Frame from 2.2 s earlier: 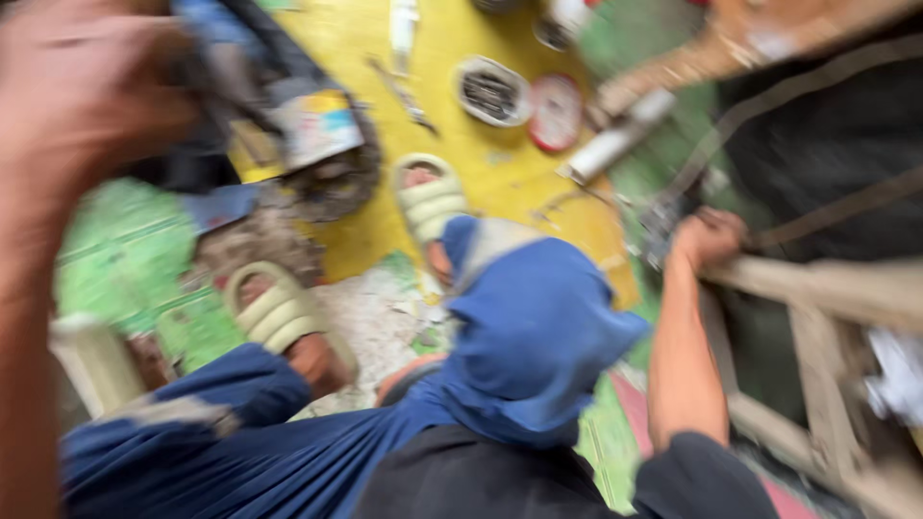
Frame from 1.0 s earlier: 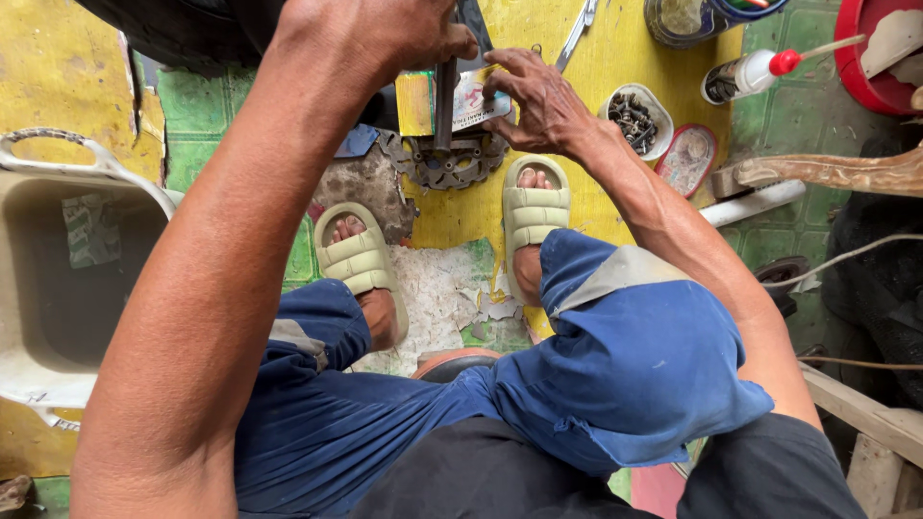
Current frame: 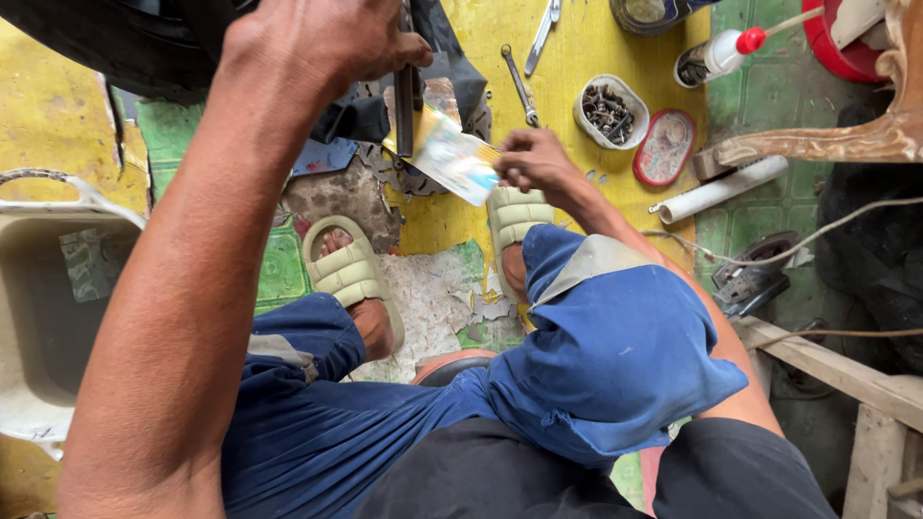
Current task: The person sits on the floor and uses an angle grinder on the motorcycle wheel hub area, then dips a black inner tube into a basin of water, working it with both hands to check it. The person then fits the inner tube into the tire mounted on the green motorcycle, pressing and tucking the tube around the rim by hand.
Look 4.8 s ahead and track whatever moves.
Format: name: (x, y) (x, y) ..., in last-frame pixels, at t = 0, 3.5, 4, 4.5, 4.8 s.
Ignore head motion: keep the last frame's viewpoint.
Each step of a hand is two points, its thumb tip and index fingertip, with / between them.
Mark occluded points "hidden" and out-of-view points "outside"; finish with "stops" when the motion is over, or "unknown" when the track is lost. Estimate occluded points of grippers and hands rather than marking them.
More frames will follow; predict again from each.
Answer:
black rubber inner tube: (450, 65) (450, 65) (450, 65) (409, 111) (420, 119)
right hand: (502, 162)/(507, 161) (475, 182)/(472, 189) (474, 193)/(463, 199) (497, 99)/(486, 73) (511, 120)/(500, 112)

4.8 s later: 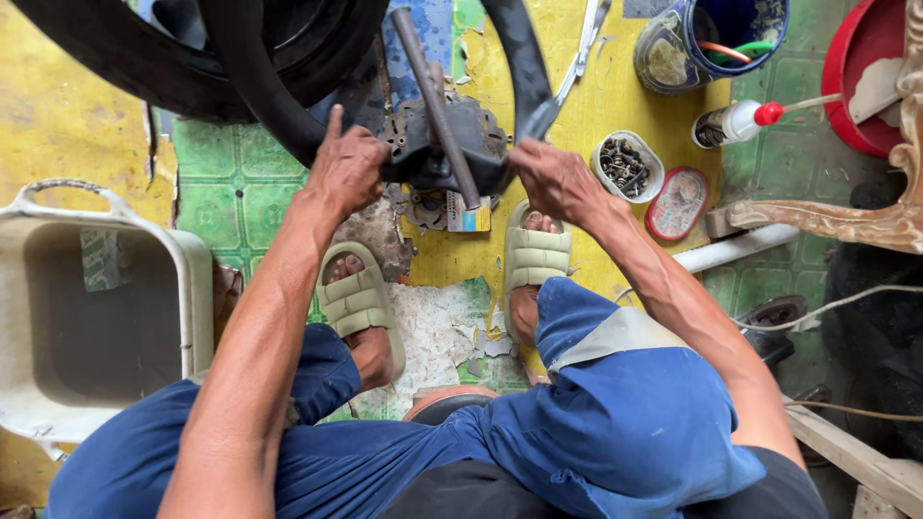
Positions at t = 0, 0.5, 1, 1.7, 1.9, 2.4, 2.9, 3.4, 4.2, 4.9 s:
black rubber inner tube: (433, 167) (440, 198) (453, 233) (215, 170) (266, 157) (213, 189) (182, 239) (207, 143) (209, 168) (209, 168)
colorful printed card: (467, 213) (467, 213) (467, 213) (467, 213) (467, 213) (467, 213) (467, 213) (467, 213) (469, 203) (531, 190)
left hand: (371, 179)/(382, 158) (374, 195)/(381, 186) (333, 208)/(345, 200) (6, 159)/(13, 162) (92, 166)/(97, 163) (56, 186)/(63, 181) outside (141, 167)/(135, 157) (447, 111)/(423, 106) (449, 106)/(445, 101)
right hand: (521, 171)/(511, 163) (519, 208)/(500, 182) (568, 217)/(552, 214) (280, 153)/(197, 133) (538, 126)/(542, 109) (515, 206)/(528, 180) (390, 12)/(417, 13) (485, 243)/(515, 174) (467, 222)/(478, 177) (536, 166)/(545, 155)

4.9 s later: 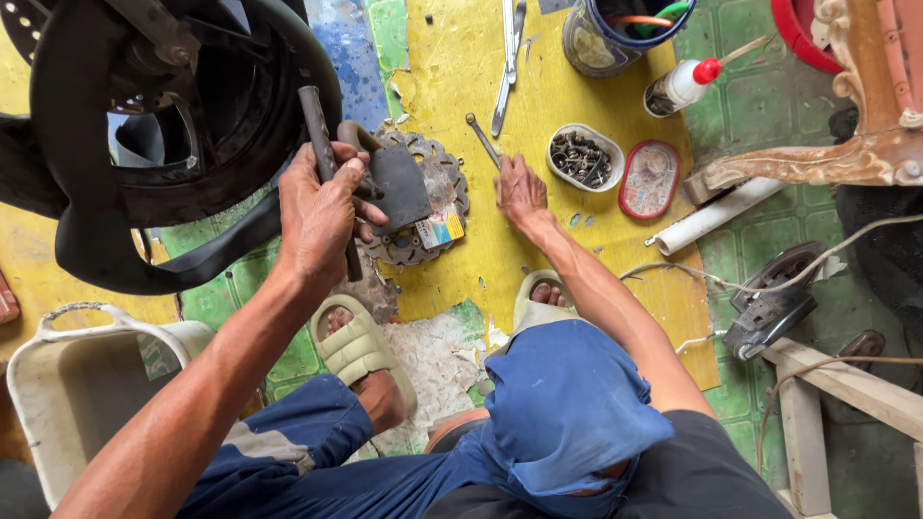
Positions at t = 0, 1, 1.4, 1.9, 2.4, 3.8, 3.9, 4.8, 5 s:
metal T-handle press clamp with disc base: (397, 187) (389, 189) (441, 224) (671, 277) (691, 282) (779, 378) (774, 372) (747, 366) (745, 366)
colorful printed card: (440, 226) (466, 222) (589, 278) (837, 390) (834, 397) (827, 457) (822, 444) (760, 422) (753, 418)
old electric iron with cord: (776, 300) (776, 300) (776, 300) (776, 300) (776, 300) (800, 302) (797, 301) (700, 367) (659, 378)
left hand: (355, 160)/(353, 156) (365, 177)/(356, 167) (448, 244)/(448, 216) (661, 301)/(673, 277) (700, 313)/(713, 297) (827, 403)/(813, 385) (821, 389)/(808, 373) (790, 385)/(806, 354) (787, 382)/(805, 351)
right hand: (500, 176)/(506, 163) (398, 191)/(407, 198) (450, 235)/(456, 238) (651, 268)/(634, 275) (602, 309)/(608, 310) (853, 380)/(830, 379) (833, 361)/(813, 363) (718, 372)/(731, 383) (675, 384)/(674, 394)

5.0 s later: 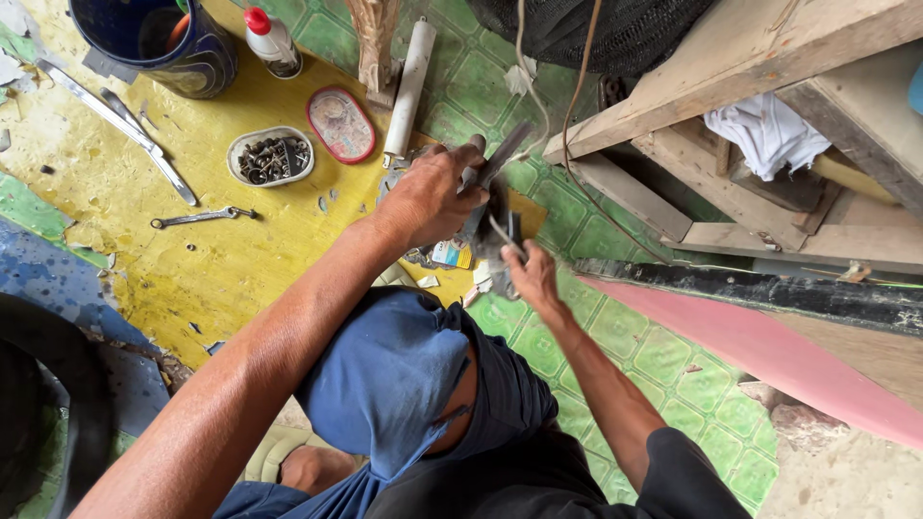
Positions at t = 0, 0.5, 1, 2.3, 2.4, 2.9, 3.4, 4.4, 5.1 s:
metal T-handle press clamp with disc base: (464, 209) (457, 205) (437, 198) (482, 97) (458, 100) (456, 125) (456, 125) hidden hidden
colorful printed card: (450, 254) hidden hidden (475, 160) (465, 162) hidden hidden hidden hidden
old electric iron with cord: (498, 252) (471, 269) (503, 170) (503, 170) (503, 170) hidden hidden hidden hidden
left hand: (481, 197)/(478, 163) (465, 189)/(458, 164) (447, 248)/(438, 258) (327, 232)/(321, 218) (309, 241)/(302, 226) (106, 430)/(105, 396) outside outside outside
right hand: (503, 248)/(516, 253) (478, 257)/(496, 250) (518, 134)/(506, 139) outside outside/(523, 12) (391, 109)/(401, 110) (381, 107)/(398, 107) outside outside

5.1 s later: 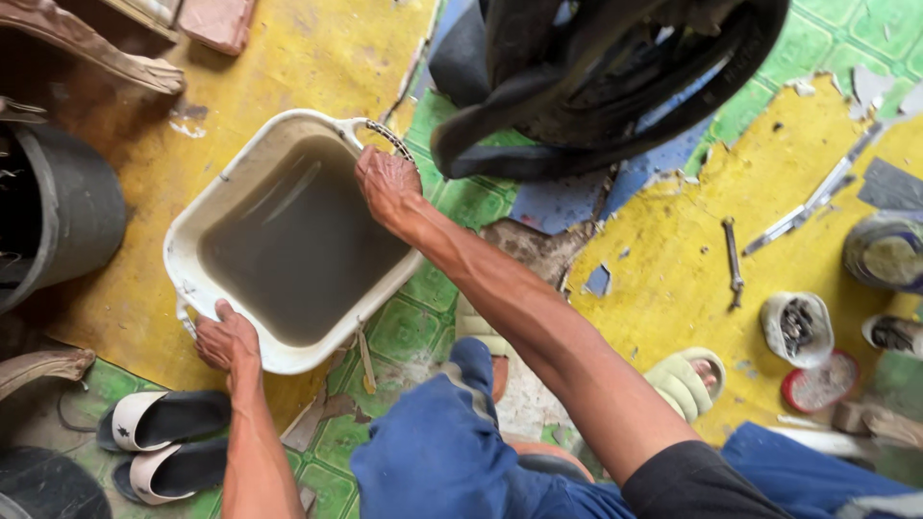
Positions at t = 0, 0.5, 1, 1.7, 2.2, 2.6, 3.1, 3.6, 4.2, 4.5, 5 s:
black rubber inner tube: (498, 159) (498, 159) (498, 159) (521, 222) (532, 285) (486, 285) (477, 266) (474, 257) (507, 268) (537, 270) (547, 284)
white plastic basin: (300, 241) (327, 255) (335, 260) (339, 263) (339, 263) (339, 263) (339, 263) (333, 257) (375, 249) (414, 234) (421, 228)
left hand: (219, 295)/(215, 318) (231, 269)/(219, 286) (247, 252)/(213, 260) (488, 115)/(470, 121) outside (433, 72)/(417, 81) (329, 186)/(307, 179) (235, 269)/(219, 272) (265, 243)/(251, 245) (301, 222)/(292, 229) (341, 215)/(342, 185)
right hand: (365, 164)/(370, 164) (426, 240)/(433, 212) (459, 252)/(462, 237) (609, 179)/(601, 164) (605, 272)/(605, 264) (510, 311)/(490, 251) (478, 276)/(486, 226) (466, 218)/(477, 219) (517, 233)/(519, 239) (560, 237)/(559, 245) (570, 238)/(582, 249)

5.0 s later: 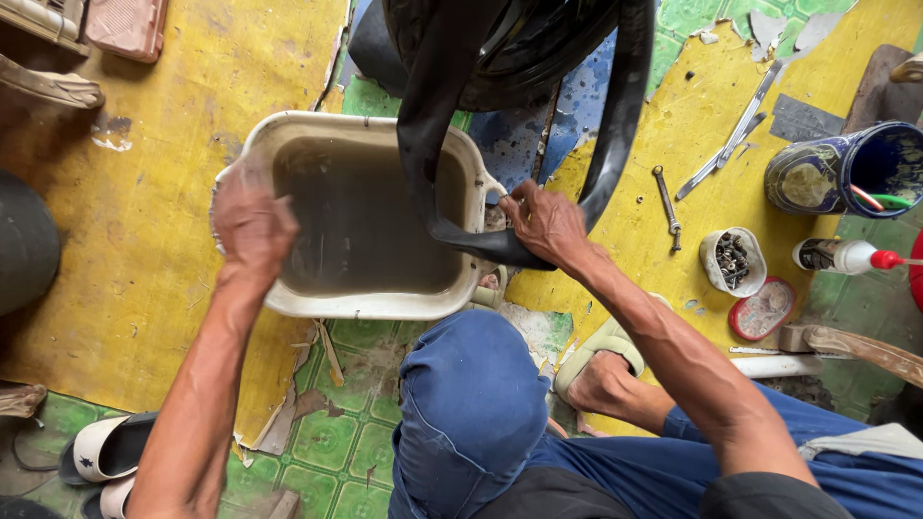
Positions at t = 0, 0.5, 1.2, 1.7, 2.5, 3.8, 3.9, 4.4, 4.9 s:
black rubber inner tube: (483, 245) (430, 206) (434, 199) (426, 205) (413, 202) (410, 207) (408, 211) (408, 218) (411, 219)
left hand: (278, 209)/(275, 179) (392, 183)/(400, 164) (403, 196)/(402, 171) (409, 211)/(420, 182) (411, 188)/(411, 183) (400, 199)/(398, 211) (402, 196)/(398, 210) (372, 199)/(382, 210) (380, 197)/(389, 213)
right hand: (503, 201)/(518, 211) (453, 228)/(455, 204) (448, 225)/(456, 222) (440, 218)/(445, 205) (427, 216)/(431, 210) (413, 198)/(428, 200) (409, 197)/(425, 201) (399, 191)/(412, 211) (402, 187)/(400, 209)

